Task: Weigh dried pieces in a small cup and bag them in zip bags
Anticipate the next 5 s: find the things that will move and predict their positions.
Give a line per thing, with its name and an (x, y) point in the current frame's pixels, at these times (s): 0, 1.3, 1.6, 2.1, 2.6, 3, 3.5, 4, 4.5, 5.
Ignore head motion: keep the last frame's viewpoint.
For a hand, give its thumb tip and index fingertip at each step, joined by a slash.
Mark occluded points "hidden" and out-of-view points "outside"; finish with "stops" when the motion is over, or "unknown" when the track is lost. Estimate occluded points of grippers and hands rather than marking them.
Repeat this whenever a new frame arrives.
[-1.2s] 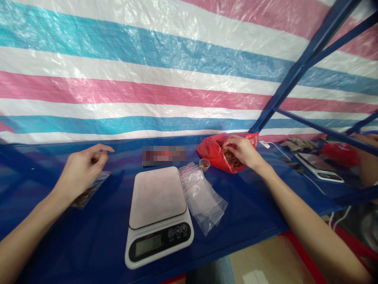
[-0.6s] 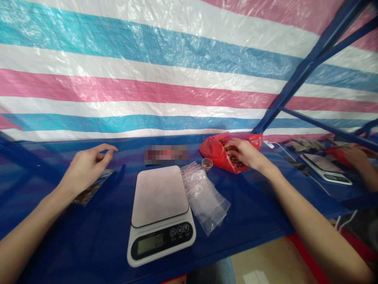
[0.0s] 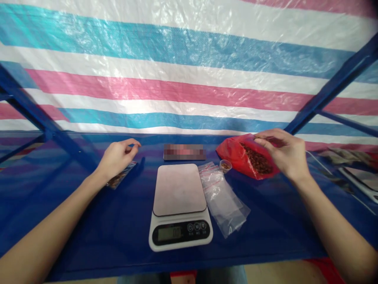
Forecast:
right hand: (255, 138)/(255, 138) (229, 165)/(228, 166) (230, 180)/(225, 182) (233, 175)/(234, 175) (226, 171)/(226, 174) (217, 157)/(212, 158) (188, 161)/(189, 168) (216, 149)/(217, 153) (255, 150)/(251, 151) (250, 154)/(242, 150)

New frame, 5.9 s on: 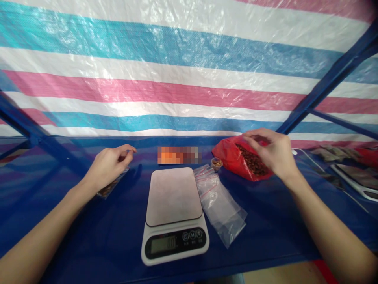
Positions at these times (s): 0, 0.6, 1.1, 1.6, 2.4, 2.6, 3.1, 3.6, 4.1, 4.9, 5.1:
right hand: (245, 138)/(241, 138) (217, 159)/(213, 159) (215, 160)/(213, 161) (214, 161)/(213, 163) (215, 158)/(213, 158) (219, 153)/(214, 155) (217, 158)/(217, 159) (244, 143)/(242, 144) (246, 151)/(244, 152) (221, 157)/(213, 159) (223, 157)/(213, 159)

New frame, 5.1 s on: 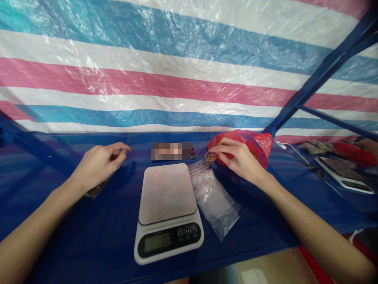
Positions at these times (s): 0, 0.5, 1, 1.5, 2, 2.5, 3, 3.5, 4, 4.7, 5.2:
small clear plastic cup: (211, 159) (211, 159) (211, 159) (209, 160) (210, 156) (171, 190) stops
small clear zip bag: hidden hidden hidden hidden hidden hidden hidden hidden hidden (215, 193) (212, 185)
left hand: (127, 152)/(129, 151) (127, 152)/(130, 151) (126, 151)/(130, 151) (125, 152)/(130, 151) (125, 151)/(130, 151) (125, 151)/(130, 151) (125, 151)/(130, 152) (124, 150)/(129, 151) (112, 150)/(117, 150) (119, 152)/(124, 153) (114, 136)/(121, 137)
right hand: (218, 152)/(207, 154) (222, 198)/(205, 204) (214, 235)/(192, 230) (213, 163)/(209, 139) (209, 157)/(206, 137) (172, 193)/(160, 162) (183, 148)/(178, 140) (201, 151)/(193, 142) (206, 156)/(199, 156) (205, 190)/(207, 185) (215, 162)/(218, 168)

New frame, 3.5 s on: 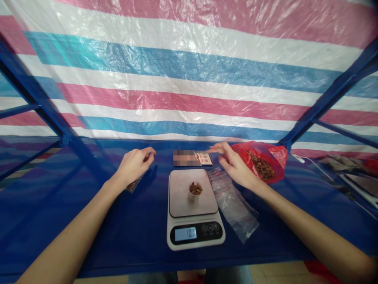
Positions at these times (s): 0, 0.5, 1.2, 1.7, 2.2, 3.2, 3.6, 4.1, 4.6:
small clear zip bag: hidden hidden (232, 198) (230, 189) (200, 129) (188, 129) (185, 130) (180, 131) (177, 165)
left hand: (153, 155)/(155, 156) (144, 153)/(145, 154) (149, 156)/(151, 157) (151, 142)/(153, 143) (210, 125)/(208, 131) (192, 129)/(193, 131) (188, 134)/(193, 133) (185, 135)/(188, 134) (179, 162)/(182, 163)
right hand: (220, 158)/(213, 150) (224, 163)/(218, 163) (223, 194)/(225, 191) (233, 168)/(236, 174) (206, 114)/(204, 116) (194, 128)/(187, 129) (198, 141)/(181, 141) (205, 133)/(192, 136) (195, 203)/(194, 182)

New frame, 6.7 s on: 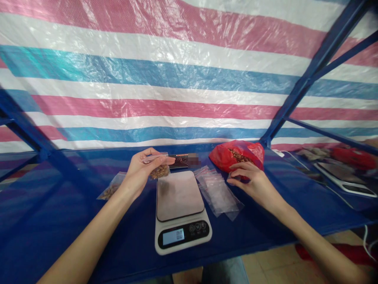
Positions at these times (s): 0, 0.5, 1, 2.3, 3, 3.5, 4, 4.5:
small clear plastic cup: hidden (231, 179) (231, 179) (231, 179) (231, 179) (221, 174) stops
small clear zip bag: (158, 167) (168, 176) (175, 173) (180, 179) (128, 168) (126, 180) (124, 191) (124, 191)
left hand: (168, 155)/(161, 157) (181, 164)/(165, 155) (180, 164)/(176, 161) (178, 166)/(179, 171) (126, 148)/(131, 162) unknown
right hand: (227, 178)/(230, 179) (174, 160)/(177, 166) (182, 159)/(185, 170) (182, 163)/(186, 172) (238, 166)/(236, 167) (230, 178)/(227, 163) (238, 163)/(234, 156) (238, 159)/(234, 156)

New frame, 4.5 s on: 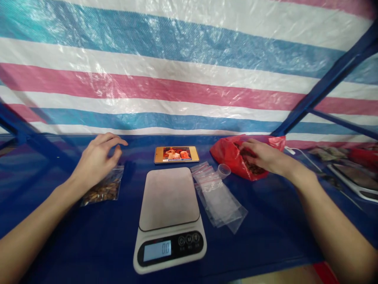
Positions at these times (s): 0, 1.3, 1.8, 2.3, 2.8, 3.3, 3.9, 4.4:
right hand: (245, 156)/(239, 152) (237, 155)/(225, 147) (235, 148)/(226, 150) (237, 143)/(229, 144) (225, 159)/(223, 157) (222, 167)/(220, 164) (226, 161)/(225, 159) (239, 201)/(241, 202)

